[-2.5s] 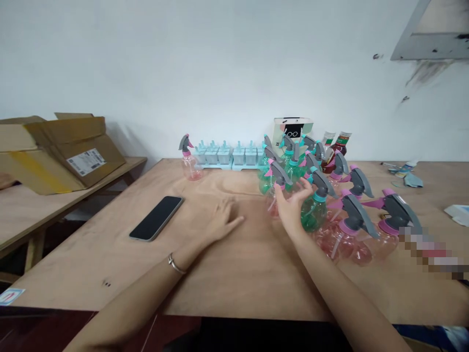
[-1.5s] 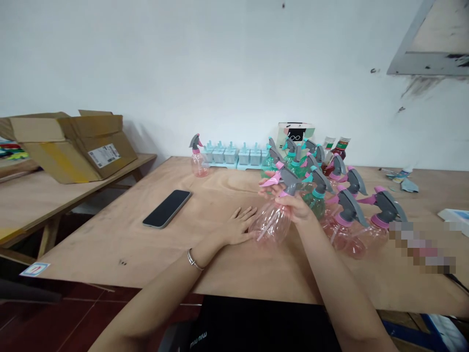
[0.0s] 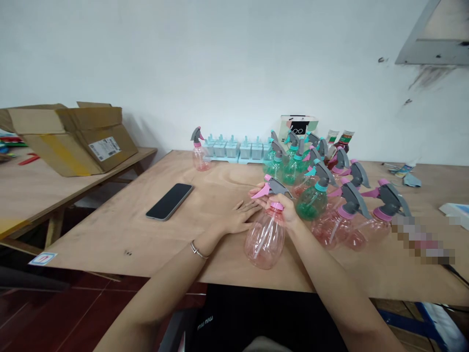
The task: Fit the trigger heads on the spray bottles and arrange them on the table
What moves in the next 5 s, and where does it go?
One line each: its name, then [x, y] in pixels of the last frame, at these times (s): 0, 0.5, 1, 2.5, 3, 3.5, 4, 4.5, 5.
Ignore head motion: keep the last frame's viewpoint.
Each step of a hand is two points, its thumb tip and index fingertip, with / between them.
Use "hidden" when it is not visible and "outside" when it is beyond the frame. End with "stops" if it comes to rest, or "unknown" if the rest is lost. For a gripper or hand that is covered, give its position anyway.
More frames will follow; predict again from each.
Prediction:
pink spray bottle: [267, 228] [268, 228] [265, 207] hidden [191, 164] stops
green spray bottle: [275, 166] [275, 166] [275, 166] [272, 180] [274, 206] [277, 221] [274, 225] [271, 227] [267, 225]
left hand: [261, 226]/[264, 207] [260, 225]/[263, 207] [247, 208]/[262, 201] unknown

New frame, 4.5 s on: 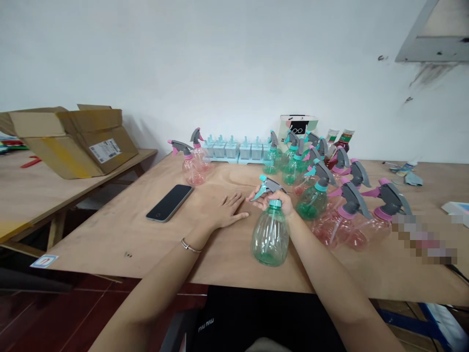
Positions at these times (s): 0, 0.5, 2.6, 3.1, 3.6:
green spray bottle: [270, 228] [267, 226] [217, 154] stops
left hand: [249, 215]/[246, 197] [249, 215]/[246, 196] [228, 166]/[212, 157] [236, 161]/[220, 154] [278, 166]/[265, 152]
right hand: [270, 198]/[264, 192] [270, 197]/[264, 191] [250, 207]/[257, 196] [250, 208]/[257, 196] [257, 202]/[259, 193]

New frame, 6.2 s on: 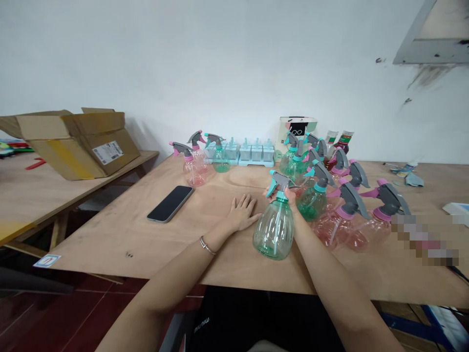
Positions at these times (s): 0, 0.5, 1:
left hand: [261, 214]/[257, 199] [260, 214]/[256, 199] [258, 199]/[263, 198]

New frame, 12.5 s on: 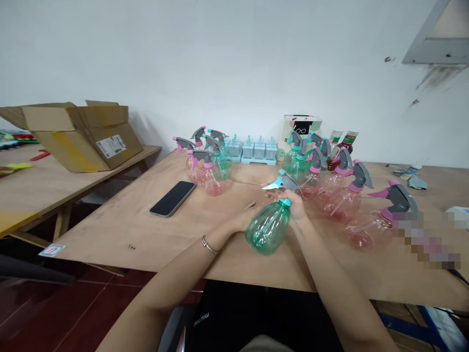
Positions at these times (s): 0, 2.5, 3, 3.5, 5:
green spray bottle: [272, 220] [196, 192] stops
pink spray bottle: [310, 180] [308, 187] [289, 198] [292, 210] [278, 230]
right hand: [279, 195]/[273, 186] [310, 168]/[310, 166] [294, 177]/[288, 171] [297, 183]/[286, 174] [275, 195]/[271, 193]

